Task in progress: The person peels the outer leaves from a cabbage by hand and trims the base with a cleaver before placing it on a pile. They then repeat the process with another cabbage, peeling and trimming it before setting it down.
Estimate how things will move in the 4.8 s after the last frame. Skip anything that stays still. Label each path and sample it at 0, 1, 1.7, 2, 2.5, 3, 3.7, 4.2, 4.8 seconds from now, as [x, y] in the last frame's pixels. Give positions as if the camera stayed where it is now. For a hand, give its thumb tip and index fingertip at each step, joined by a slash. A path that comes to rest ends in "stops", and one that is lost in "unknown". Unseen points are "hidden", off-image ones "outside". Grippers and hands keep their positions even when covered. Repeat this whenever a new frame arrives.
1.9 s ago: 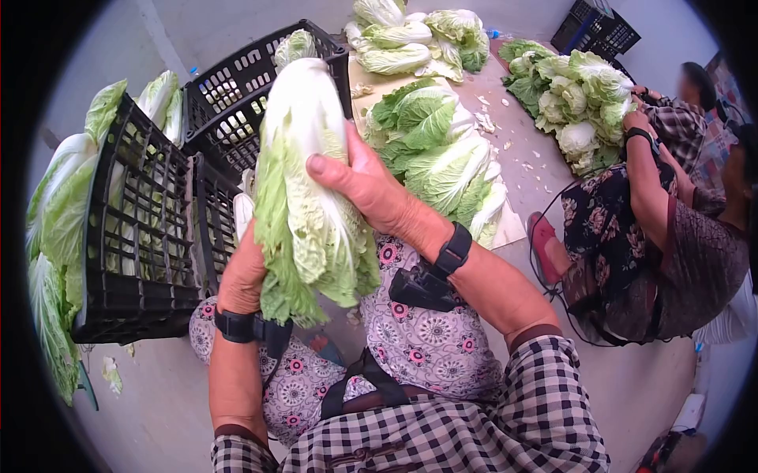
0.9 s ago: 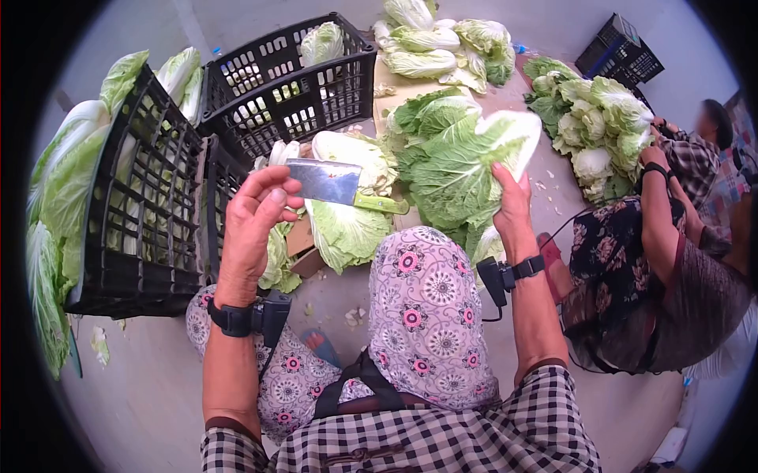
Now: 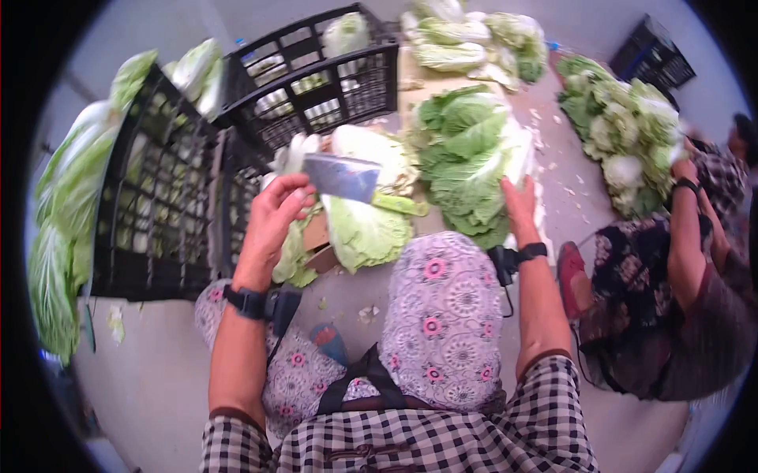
leafy green napa cabbage: [480, 180] [492, 171] stops
long pale napa cabbage: [294, 225] [284, 222] [274, 219] [268, 227] [345, 213] [342, 246] [336, 238] [345, 258] [334, 250]
left hand: [303, 189]/[307, 179] [284, 215]/[260, 218] [264, 226]/[249, 217] [257, 240]/[242, 225] [303, 248]/[295, 190] [322, 272]/[314, 191] [329, 242]/[319, 185] [312, 229]/[317, 196] [305, 236]/[303, 193]
right hand: [502, 178]/[528, 175] [512, 194]/[511, 187] [497, 189]/[495, 181] [516, 185]/[513, 175] [420, 257]/[426, 140] [365, 260]/[350, 186] [368, 220]/[375, 188] [372, 230]/[372, 189] [351, 241]/[365, 192]

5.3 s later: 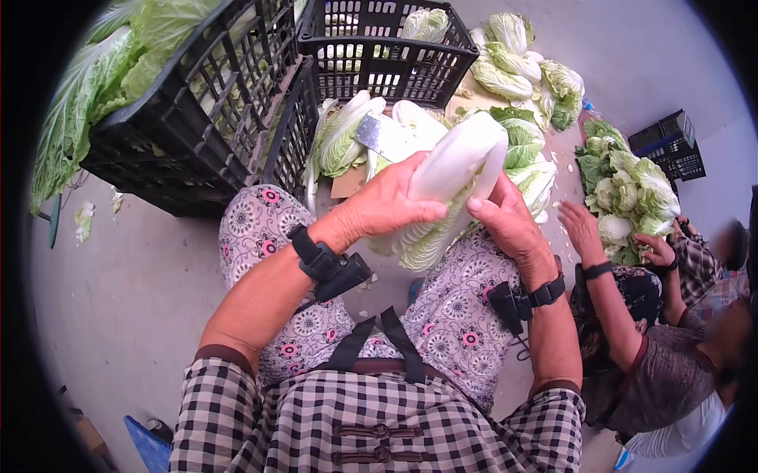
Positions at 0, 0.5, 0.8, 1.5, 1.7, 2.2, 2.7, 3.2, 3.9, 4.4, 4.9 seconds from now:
long pale napa cabbage: [444, 189] [436, 185] [437, 185] [456, 169] [461, 168] [483, 156] [473, 155] [476, 167] [508, 147] [559, 167] [563, 180]
left hand: [449, 214]/[449, 159] [442, 190]/[441, 149] [444, 197]/[438, 143] [430, 159]/[428, 131] [440, 158]/[431, 129] [454, 182]/[442, 144] [440, 166]/[433, 136] [435, 163]/[430, 142] [457, 179]/[445, 146] [439, 170]/[432, 153] [425, 154]/[422, 146]
right hand: [473, 200]/[469, 153] [469, 189]/[462, 162] [466, 190]/[454, 161] [462, 229]/[450, 166] [462, 219]/[456, 162] [483, 188]/[479, 151] [488, 212]/[465, 165] [484, 211]/[469, 158] [498, 187]/[499, 148] [545, 167]/[547, 146] [563, 188]/[569, 180]

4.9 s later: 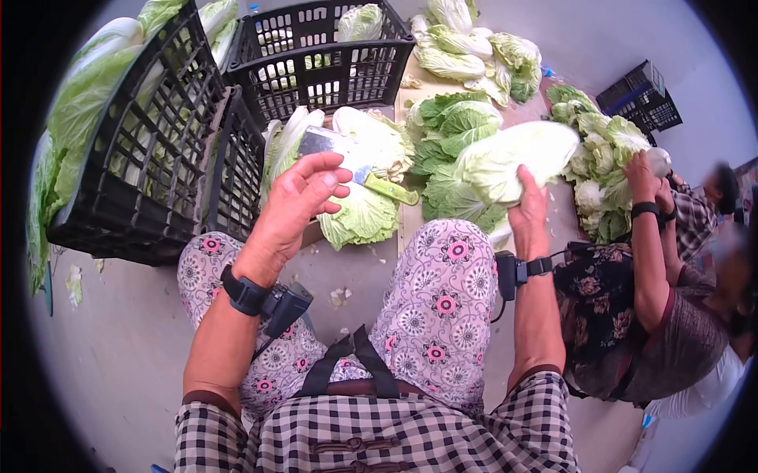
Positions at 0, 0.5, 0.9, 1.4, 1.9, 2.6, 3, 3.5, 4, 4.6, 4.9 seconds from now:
long pale napa cabbage: [515, 160] [483, 177] [478, 177] stops
short whitish napa cabbage: [377, 140] [377, 140] [377, 140] [377, 140] [377, 140] [377, 140] [377, 140] [377, 140] [367, 144] [391, 110] [416, 182]
green-handled cleaver: [346, 160] [346, 160] [346, 160] [346, 160] [362, 156] [460, 80] [519, 139] [504, 149] [495, 167] [537, 129] [640, 84]
left hand: [336, 173]/[340, 162] [324, 163]/[327, 156] [336, 172]/[338, 167] [332, 200]/[333, 196] [329, 206]/[330, 203] [339, 200]/[341, 195] [344, 180]/[344, 176] [347, 138]/[335, 138] [345, 132]/[329, 131] [362, 123]/[359, 93] [375, 202]/[381, 149]
right hand: [521, 167]/[528, 156] [500, 180]/[494, 177] [498, 196]/[502, 198] [497, 186]/[496, 178] [420, 203]/[417, 188] [494, 165]/[480, 154] [487, 195]/[489, 191] [485, 229]/[489, 221] [487, 254]/[491, 246] [506, 220]/[513, 213] [494, 203]/[498, 169]

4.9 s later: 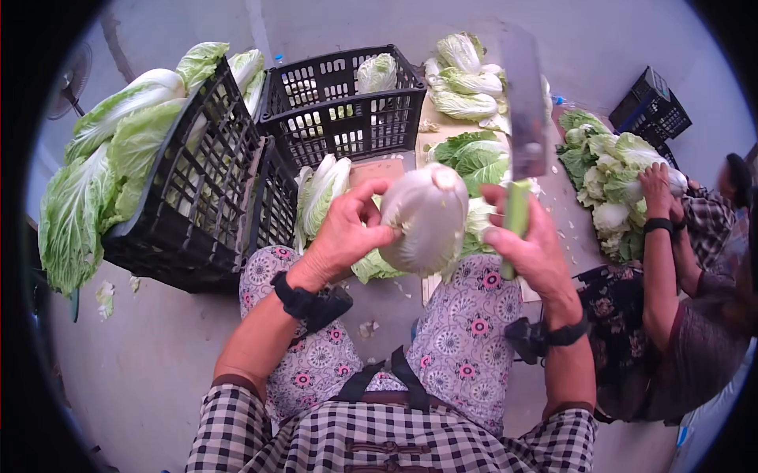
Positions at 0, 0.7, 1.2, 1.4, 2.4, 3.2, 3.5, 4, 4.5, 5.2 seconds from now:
short whitish napa cabbage: [424, 219] [331, 257] [300, 231] [299, 229] [295, 215] [298, 217] [286, 273] [266, 226] [261, 220] [255, 227]
green-handled cleaver: [522, 130] [373, 153] [382, 153] [332, 231] [321, 254] [321, 277] [435, 219] [369, 171] [353, 197] [440, 162]
left hand: [395, 238]/[398, 193] [353, 278]/[338, 221] [327, 242]/[305, 197] [317, 231]/[317, 202] [285, 228]/[310, 210] [302, 252]/[311, 219] [301, 278]/[323, 226] [281, 210]/[279, 182] [283, 203]/[265, 180] [269, 202]/[262, 179]
right hand: [489, 232]/[494, 203] [367, 247]/[372, 215] [418, 218]/[438, 178] [395, 234]/[399, 199] [399, 242]/[385, 226] [397, 249]/[381, 236] [423, 226]/[425, 206] [400, 240]/[403, 210] [390, 250]/[391, 224] [481, 194]/[478, 175]

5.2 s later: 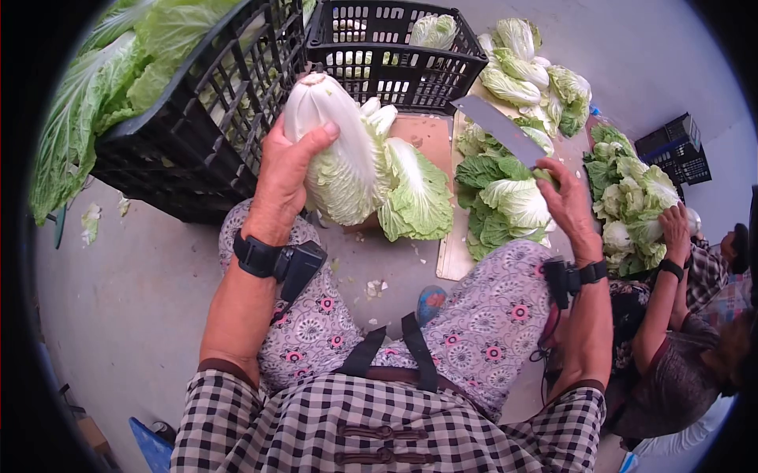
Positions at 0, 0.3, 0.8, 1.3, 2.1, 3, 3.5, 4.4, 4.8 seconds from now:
short whitish napa cabbage: [334, 148] [347, 152] [356, 149] [360, 143] [572, 159] [562, 262] [566, 200] [547, 169] [547, 169]
green-handled cleaver: [507, 137] [508, 146] [445, 145] stops
left hand: [336, 126]/[325, 99] [353, 135]/[337, 108] [370, 128]/[352, 107] [370, 128]/[355, 102] [388, 140]/[383, 115] [389, 153]/[388, 144] [391, 155]/[389, 148] [390, 155]/[390, 147] [394, 164]/[391, 159]
right hand: [542, 181]/[542, 162] [535, 188]/[537, 173] [459, 178]/[461, 165] [492, 159]/[494, 136] [573, 190]/[578, 159] [570, 269]/[567, 264] [582, 204]/[572, 201] [565, 189]/[558, 195] [559, 199]/[557, 193]

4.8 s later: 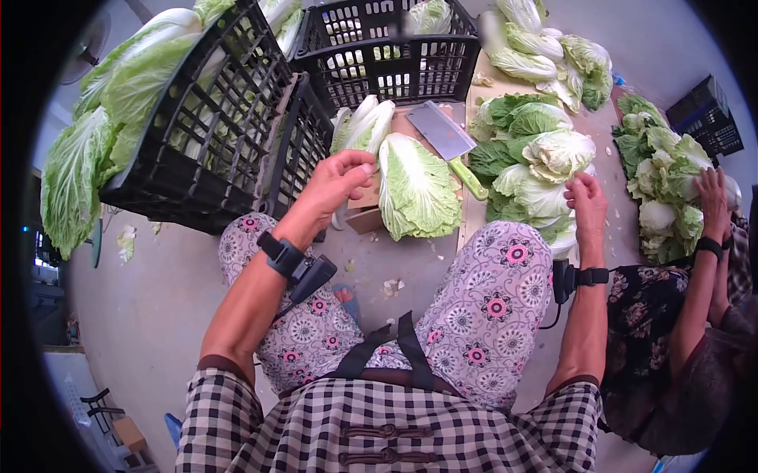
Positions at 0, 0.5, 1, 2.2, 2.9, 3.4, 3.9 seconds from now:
light green napa cabbage: [417, 187] [417, 187] [428, 185] [340, 155] [346, 158] [315, 180] [298, 227]
green-handled cleaver: [447, 138] [447, 138] [443, 138] [436, 49] [453, 52] [409, 141] [396, 161]
left hand: [371, 165]/[373, 160] [386, 170]/[381, 173] [404, 177]/[400, 177] [378, 224]/[348, 93] [380, 188]/[338, 99] [366, 159]/[338, 104] [344, 158]/[362, 128]
right hand: [576, 180]/[575, 174] [512, 201]/[510, 193] [466, 182]/[465, 176] [416, 166]/[419, 127] [428, 156]/[434, 131] [444, 147]/[443, 133] [449, 148]/[432, 135]

